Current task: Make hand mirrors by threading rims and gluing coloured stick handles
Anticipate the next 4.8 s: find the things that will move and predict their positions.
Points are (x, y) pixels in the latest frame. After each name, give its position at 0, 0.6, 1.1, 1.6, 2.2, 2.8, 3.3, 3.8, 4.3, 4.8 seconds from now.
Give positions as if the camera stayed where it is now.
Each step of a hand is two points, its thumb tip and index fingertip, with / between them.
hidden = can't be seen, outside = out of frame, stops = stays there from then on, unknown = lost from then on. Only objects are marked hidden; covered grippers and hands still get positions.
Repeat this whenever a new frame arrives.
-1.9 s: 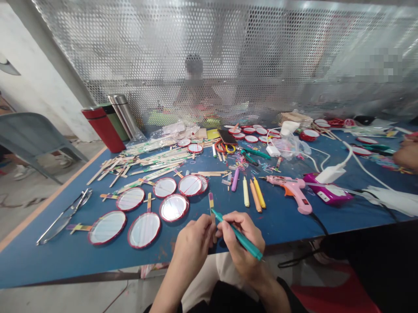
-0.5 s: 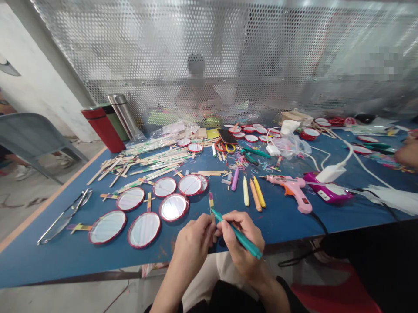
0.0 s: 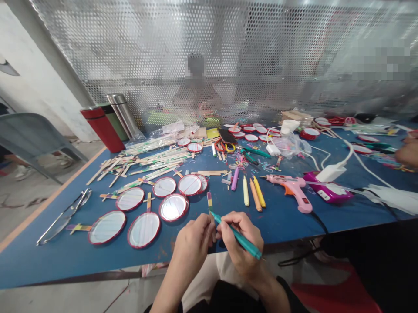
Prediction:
teal marker: (237, 236) (243, 237) (237, 236) (239, 238) (238, 237) (244, 235) (245, 222) (269, 199) (266, 191) (266, 191)
right hand: (224, 224)/(223, 225) (228, 220)/(226, 222) (223, 224)/(222, 224) (225, 224)/(223, 225) (223, 225)/(222, 226) (232, 219)/(230, 222) (236, 213)/(235, 202) (275, 191)/(264, 187) (262, 196)/(258, 193) (253, 203)/(259, 217)

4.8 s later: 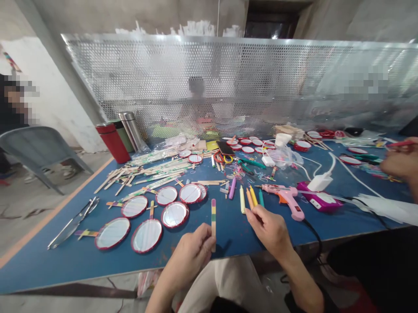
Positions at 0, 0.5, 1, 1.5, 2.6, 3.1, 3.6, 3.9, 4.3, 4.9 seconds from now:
colour-striped wooden craft stick: (214, 222) (219, 227) (220, 227) (220, 228) (219, 227) (219, 225) (219, 226) stops

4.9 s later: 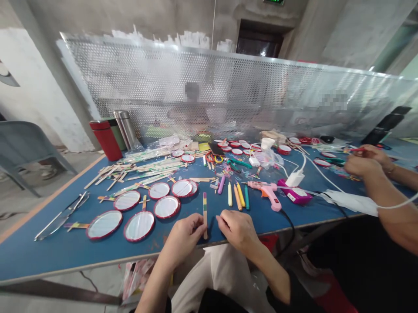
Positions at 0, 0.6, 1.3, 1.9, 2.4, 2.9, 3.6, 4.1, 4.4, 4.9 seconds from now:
teal marker: (247, 197) (247, 197) (245, 196) (244, 202) (243, 209) (237, 200) (237, 216) (231, 222) (231, 221) (244, 200)
right hand: (220, 214)/(224, 225) (230, 212)/(234, 225) (249, 199)/(245, 204) (246, 203)/(244, 207) (247, 210)/(237, 205) (237, 198)/(236, 194) (229, 203)/(229, 208) (225, 209)/(224, 211) (223, 212)/(221, 211) (252, 194)/(243, 188)

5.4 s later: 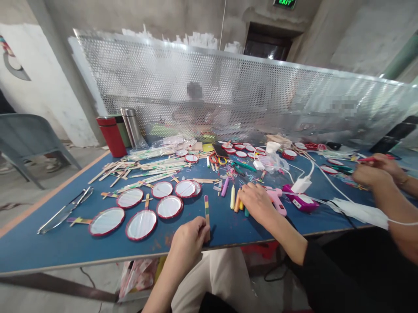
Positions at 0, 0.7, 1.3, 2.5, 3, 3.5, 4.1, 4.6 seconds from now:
bright yellow marker: (241, 203) (240, 204) (235, 233) (237, 228) (235, 217) (238, 213) stops
pale orange marker: (237, 201) (237, 201) (237, 201) (237, 201) (237, 201) (237, 201) (228, 199) (229, 234)
right hand: (243, 194)/(242, 199) (242, 194)/(238, 196) (225, 219)/(225, 219) (226, 221)/(226, 222) (229, 212)/(226, 211) (235, 199)/(234, 202) (229, 200)/(228, 203) (223, 229)/(223, 231)

